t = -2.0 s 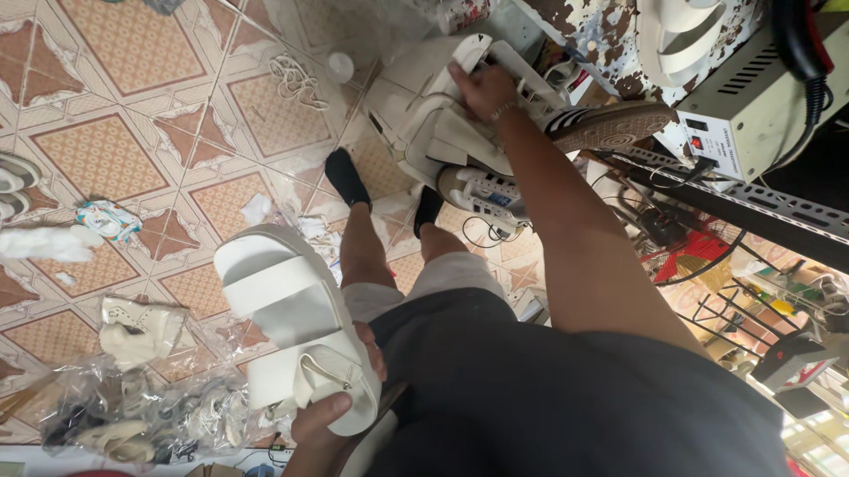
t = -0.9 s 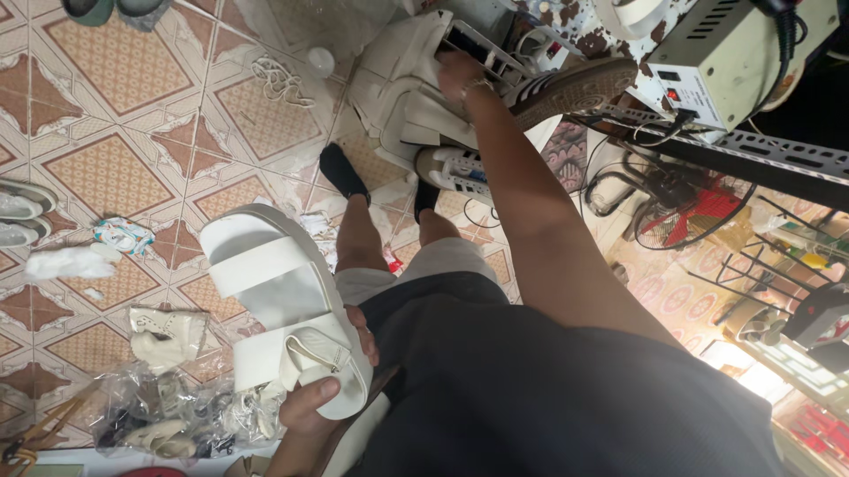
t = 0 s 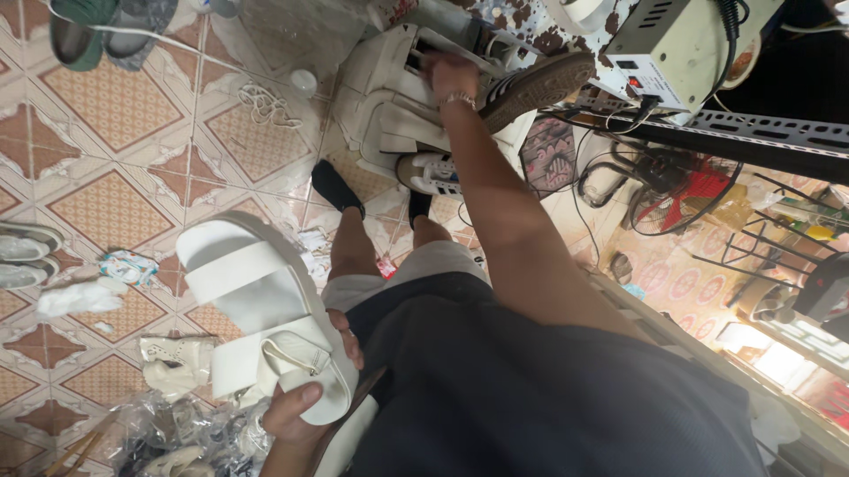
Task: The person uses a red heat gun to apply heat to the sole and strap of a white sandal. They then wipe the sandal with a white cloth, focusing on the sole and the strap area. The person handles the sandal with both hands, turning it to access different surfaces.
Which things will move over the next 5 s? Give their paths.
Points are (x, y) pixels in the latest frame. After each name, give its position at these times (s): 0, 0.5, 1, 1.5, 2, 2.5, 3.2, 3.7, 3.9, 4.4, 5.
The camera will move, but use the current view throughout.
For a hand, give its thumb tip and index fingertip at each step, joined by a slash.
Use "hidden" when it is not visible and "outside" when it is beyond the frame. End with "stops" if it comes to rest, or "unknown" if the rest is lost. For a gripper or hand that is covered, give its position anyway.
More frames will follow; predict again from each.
white platform sandal: (265, 315) (264, 316) (275, 320) (230, 310) (360, 378) (402, 471) (284, 305) (252, 309) (261, 304) (281, 295) (398, 340)
white block-heel shoe with brown sole: (350, 427) (350, 427) (350, 427) (350, 427) (350, 427) outside (474, 387) (493, 99) (480, 47) (462, 59) (465, 165)
left hand: (310, 390)/(330, 312) (310, 392)/(327, 314) (315, 396)/(329, 312) (300, 397)/(307, 296) outside/(431, 347) outside/(467, 374) (351, 337)/(345, 270) (309, 322)/(287, 301) (314, 323)/(298, 298) (334, 329)/(309, 294) (421, 429)/(397, 350)
right hand: (432, 60)/(424, 57) (436, 67)/(436, 61) (428, 53)/(425, 65) (366, 250)/(364, 239) (427, 304)/(411, 280) (524, 466)/(454, 445) (565, 368)/(519, 333) (521, 132)/(546, 79) (492, 82)/(497, 21) (519, 63)/(460, 37) (515, 320)/(520, 294)

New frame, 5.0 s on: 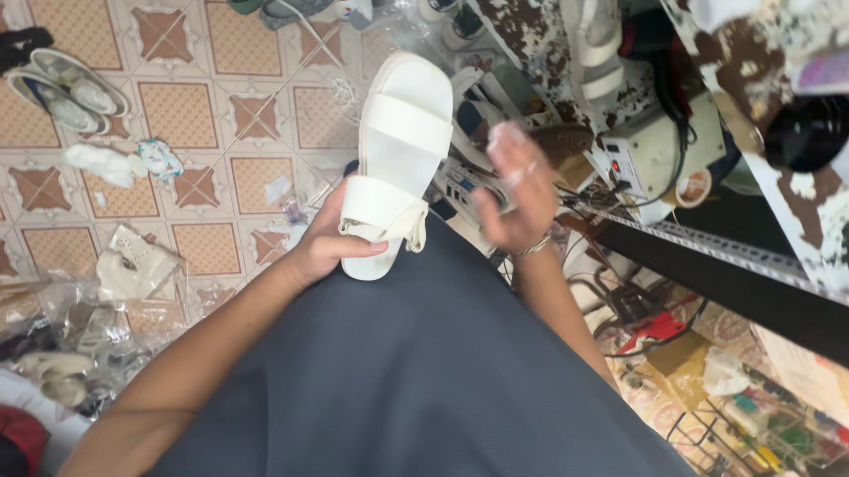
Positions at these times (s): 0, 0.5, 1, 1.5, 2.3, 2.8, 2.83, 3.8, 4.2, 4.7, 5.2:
white platform sandal: (395, 162) (359, 111) (353, 127) (353, 116) (313, 89) (385, 172) (384, 176) (390, 188) (374, 209) (382, 254) (385, 204)
left hand: (374, 245)/(387, 181) (338, 184)/(357, 134) (328, 201)/(331, 116) (317, 193)/(333, 112) (286, 167)/(298, 84) (312, 263)/(364, 166) (309, 267)/(362, 164) (300, 319)/(371, 176) (229, 279)/(376, 193) (235, 279)/(392, 235) (251, 243)/(376, 191)
right hand: (479, 182)/(491, 145) (318, 289)/(356, 212) (281, 284)/(347, 187) (259, 287)/(332, 184) (296, 305)/(311, 234) (324, 309)/(371, 167) (326, 317)/(366, 176) (339, 274)/(374, 235) (384, 329)/(423, 207) (448, 279)/(468, 171) (352, 318)/(401, 202)

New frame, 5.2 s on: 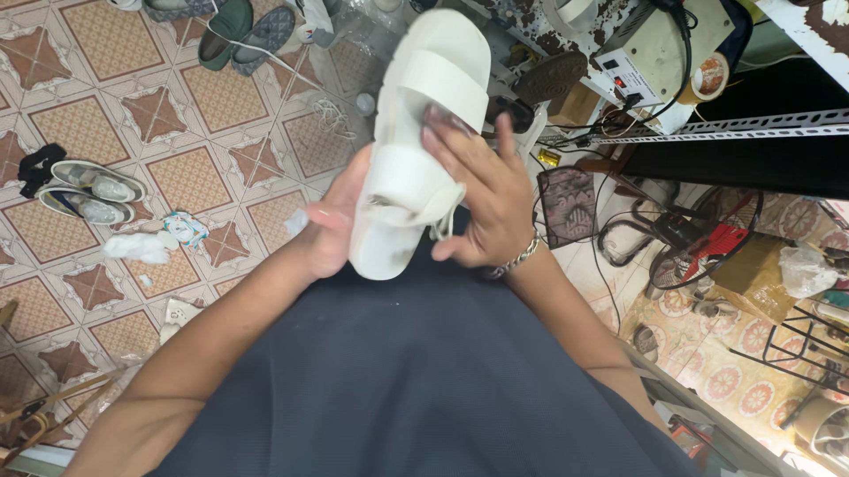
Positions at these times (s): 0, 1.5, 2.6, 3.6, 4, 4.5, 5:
white platform sandal: (418, 146) (398, 125) (387, 122) (376, 118) (412, 131) (382, 136) (385, 141)
left hand: (309, 205)/(405, 148) (349, 155)/(373, 116) (333, 138)/(368, 110) (317, 136)/(345, 98) (364, 154)/(394, 129) (340, 148)/(405, 167) (355, 156)/(408, 185)
right hand: (421, 260)/(433, 141) (410, 175)/(421, 125) (391, 227)/(399, 219) (424, 219)/(434, 195) (398, 262)/(423, 229) (450, 200)/(460, 137) (431, 196)/(440, 126)

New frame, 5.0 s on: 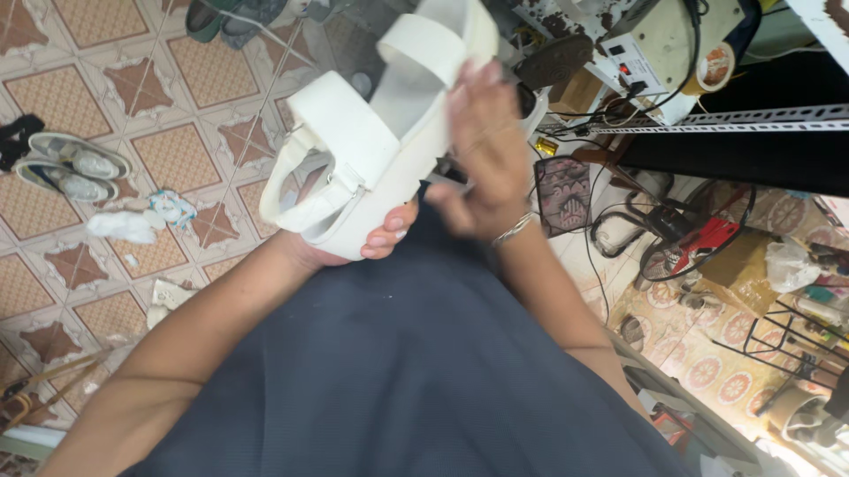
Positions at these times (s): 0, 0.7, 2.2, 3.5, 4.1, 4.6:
white platform sandal: (382, 133) (477, 53) outside outside stops
small white cotton wad: hidden hidden hidden outside (832, 46) outside
left hand: (351, 147)/(404, 179) (386, 36)/(498, 73) outside outside outside outside
right hand: (427, 191)/(439, 119) (575, 159)/(588, 132) outside outside (793, 59)/(818, 59) outside

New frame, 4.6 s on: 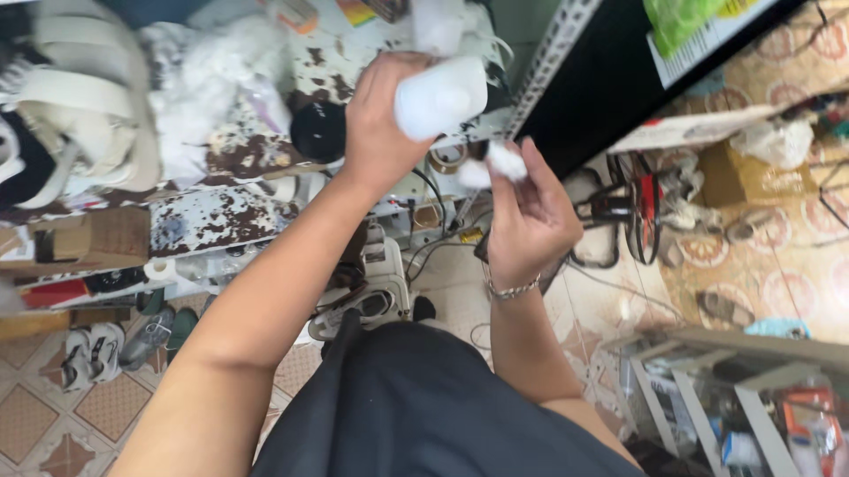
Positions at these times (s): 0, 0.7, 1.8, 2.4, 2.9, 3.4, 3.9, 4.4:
white platform sandal: (93, 106) (93, 106) (93, 106) (137, 130) (130, 139) (211, 379) (259, 436) (261, 436)
small white cotton wad: (495, 164) (502, 166) (429, 252) (401, 285) (406, 292) (352, 274) (276, 392) (302, 428)
large white plastic bottle with blue label: (438, 95) (395, 68) outside outside outside outside hidden hidden
left hand: (449, 101)/(422, 66) (442, 104)/(447, 107) (392, 118)/(303, 48) (135, 163)/(126, 148) (96, 159)/(91, 143) (270, 390)/(158, 368) (314, 444)/(223, 433) (311, 448)/(233, 425)
right hand: (494, 169)/(527, 139) (488, 170)/(534, 129) (442, 256)/(446, 230) (417, 288)/(413, 265) (415, 291)/(412, 271) (365, 272)/(347, 242) (291, 393)/(270, 396) (313, 430)/(302, 434)

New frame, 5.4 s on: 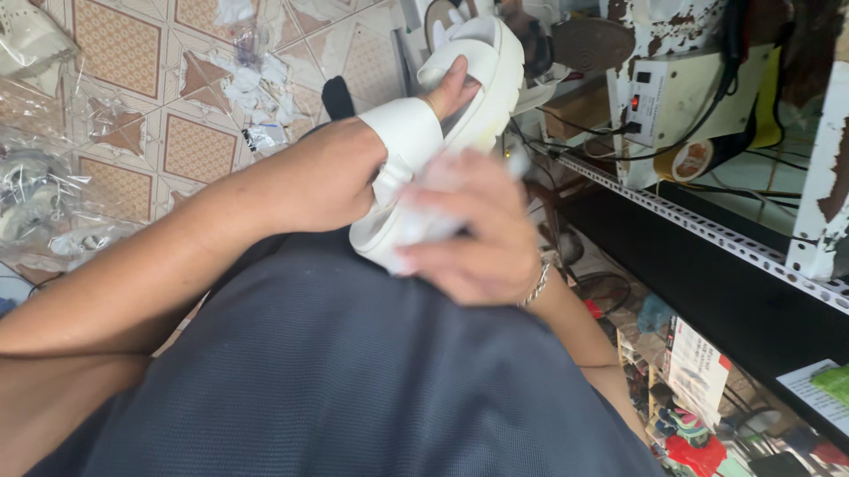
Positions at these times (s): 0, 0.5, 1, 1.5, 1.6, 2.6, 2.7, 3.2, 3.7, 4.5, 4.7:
white platform sandal: (435, 139) (434, 149) (427, 156) (427, 172) (428, 164) (420, 175) (416, 172) (423, 164) (457, 144) (463, 136) (471, 138)
small white cotton wad: (422, 228) (473, 178) (501, 159) (449, 195) (420, 252) (443, 242) (470, 195) (493, 177) (523, 140) (487, 173) (534, 125)
left hand: (412, 183)/(461, 75) (419, 193)/(463, 73) (397, 176)/(444, 71) (417, 187)/(437, 99) (417, 189)/(437, 103) (404, 180)/(429, 80) (401, 178)/(428, 87) (349, 198)/(383, 176) (413, 170)/(422, 142) (420, 158)/(418, 144) (427, 156)/(435, 126)
right hand: (420, 247)/(423, 246) (475, 174)/(479, 172) (496, 168)/(504, 149) (441, 213)/(438, 203) (435, 234)/(428, 233) (452, 235)/(454, 231) (457, 218)/(462, 213) (518, 162)/(506, 159) (523, 136)/(513, 134) (495, 156)/(500, 146) (524, 132)/(527, 130)

